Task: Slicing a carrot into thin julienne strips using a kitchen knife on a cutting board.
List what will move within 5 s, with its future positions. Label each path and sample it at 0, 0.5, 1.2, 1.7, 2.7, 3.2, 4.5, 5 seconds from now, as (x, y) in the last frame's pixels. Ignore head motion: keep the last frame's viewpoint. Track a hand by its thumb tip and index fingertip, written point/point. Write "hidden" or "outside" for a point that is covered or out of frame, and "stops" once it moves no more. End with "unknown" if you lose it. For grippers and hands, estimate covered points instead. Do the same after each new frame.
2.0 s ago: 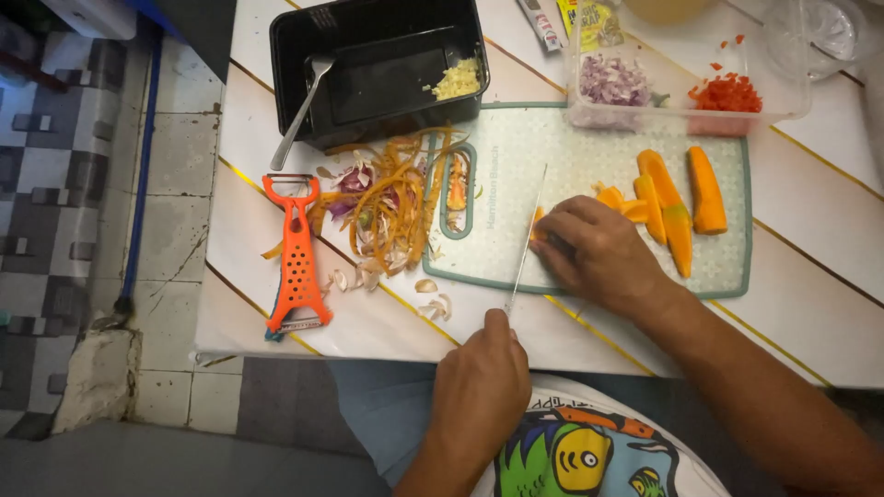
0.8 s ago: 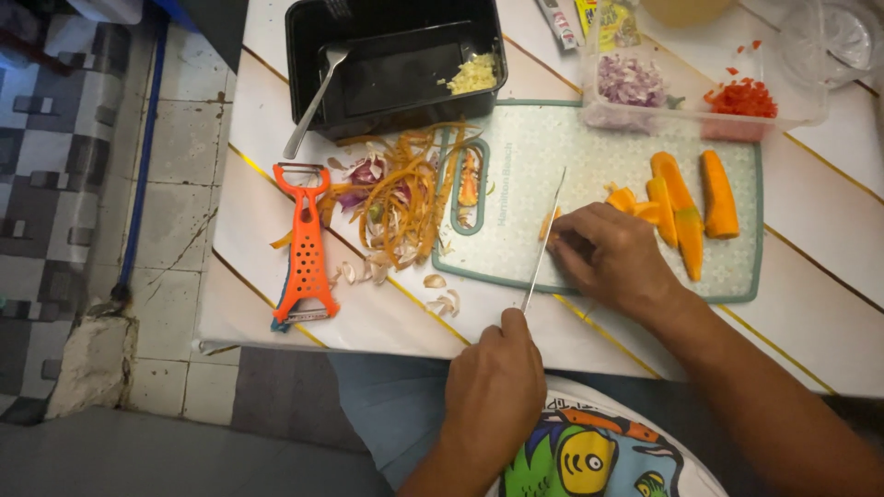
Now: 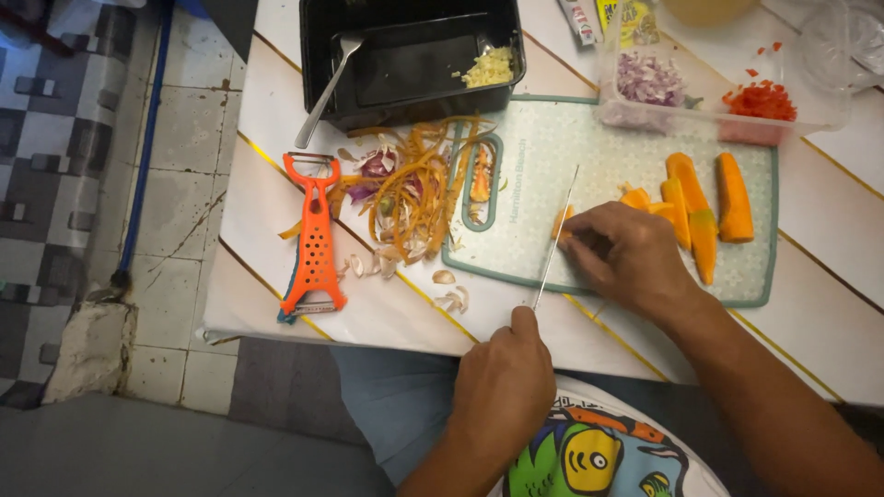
left hand: (533, 341)/(527, 337) (522, 357)/(529, 340) (519, 346)/(527, 337) (525, 325)/(522, 326) (519, 335)/(524, 327) (532, 329)/(521, 333) stops

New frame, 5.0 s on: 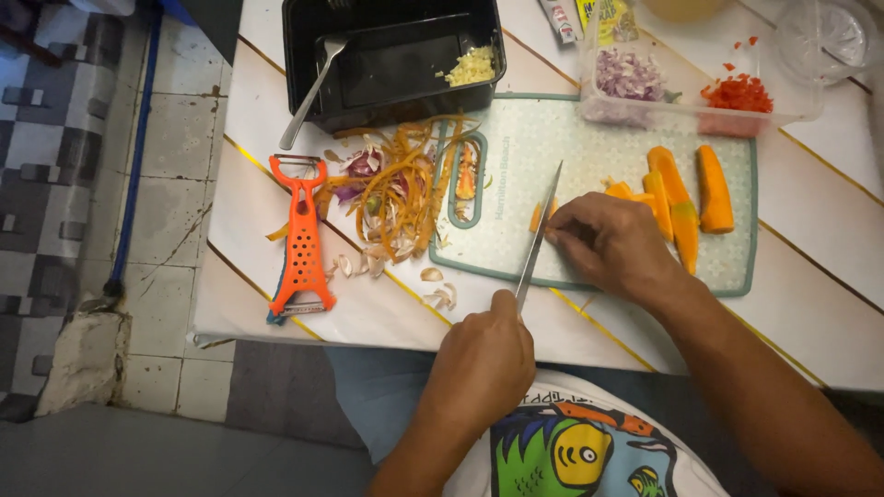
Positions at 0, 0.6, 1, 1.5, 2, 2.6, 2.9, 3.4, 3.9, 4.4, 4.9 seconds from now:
left hand: (515, 325)/(508, 331) (510, 344)/(515, 334) (509, 321)/(510, 321) (508, 323)/(509, 334) (511, 320)/(509, 335) (514, 314)/(512, 327) (515, 311)/(514, 323) stops
right hand: (552, 235)/(551, 230) (554, 234)/(551, 230) (556, 233)/(552, 223) (558, 240)/(559, 222) (551, 237)/(548, 226) (554, 238)/(553, 227) (558, 234)/(558, 225) (559, 232)/(551, 225) (550, 238)/(556, 225) (575, 219)/(570, 210) (573, 227)/(564, 224)

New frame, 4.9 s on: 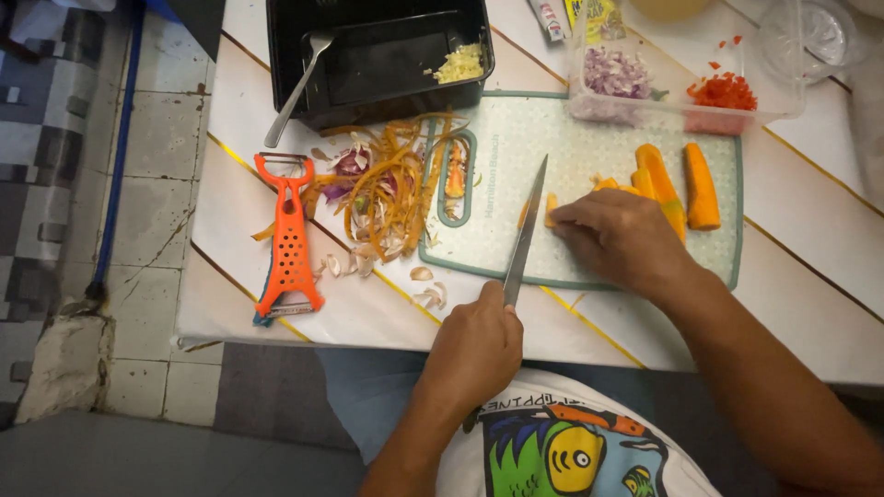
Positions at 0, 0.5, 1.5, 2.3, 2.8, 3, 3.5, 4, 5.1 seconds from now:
kitchen knife: (521, 253) (519, 253) (531, 246) (536, 243) (537, 244) (537, 242) (530, 251) (527, 259) (523, 252)
left hand: (501, 307)/(503, 319) (510, 310)/(500, 323) (519, 307)/(511, 316) (520, 318)/(514, 323) (513, 325)/(514, 323) (506, 330)/(516, 319) (516, 316)/(510, 324) stops

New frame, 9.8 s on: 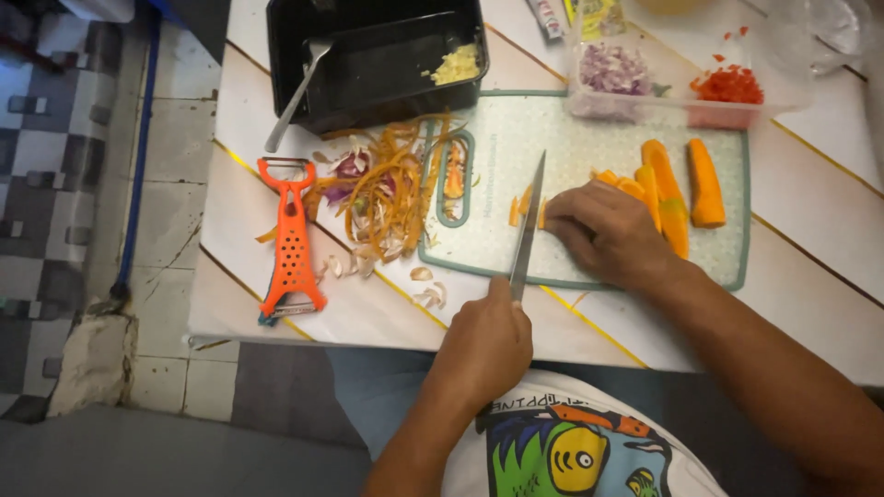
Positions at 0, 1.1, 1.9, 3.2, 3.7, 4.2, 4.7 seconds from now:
kitchen knife: (524, 248) (514, 246) (530, 247) (531, 246) (498, 264) (502, 252) (517, 239)
left hand: (513, 306)/(509, 311) (506, 308)/(497, 315) (516, 316)/(511, 322) (518, 314)/(507, 302) (492, 332)/(480, 335) (500, 316)/(493, 316) (504, 310)/(500, 308)
right hand: (549, 219)/(547, 217) (546, 220)/(541, 209) (549, 220)/(550, 209) (556, 214)/(549, 209) (540, 226)/(547, 174) (534, 224)/(540, 197) (537, 218)/(534, 201)

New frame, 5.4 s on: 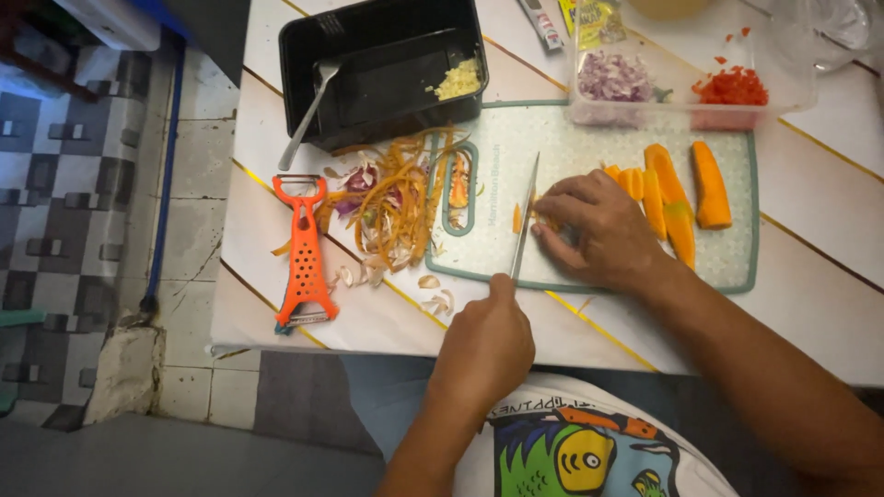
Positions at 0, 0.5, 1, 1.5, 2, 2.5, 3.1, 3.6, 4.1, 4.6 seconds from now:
kitchen knife: (521, 243) (526, 243) (501, 261) (511, 263) (511, 250) (510, 276) (507, 294) stops
left hand: (505, 317)/(507, 311) (503, 324)/(511, 314) (504, 324)/(498, 329) (509, 327)/(507, 330) (506, 329)/(501, 318) (508, 328)/(500, 344) (503, 353)/(496, 361) (505, 362)/(495, 365) (498, 358)/(488, 365) (499, 355)/(485, 362)
right hand: (536, 226)/(536, 214) (537, 222)/(538, 218) (533, 228)/(530, 218) (525, 231)/(531, 221) (527, 229)/(526, 220) (523, 227)/(530, 223) (535, 224)/(535, 208) (575, 222)/(548, 198) (564, 228)/(546, 213) (534, 246)/(538, 212)

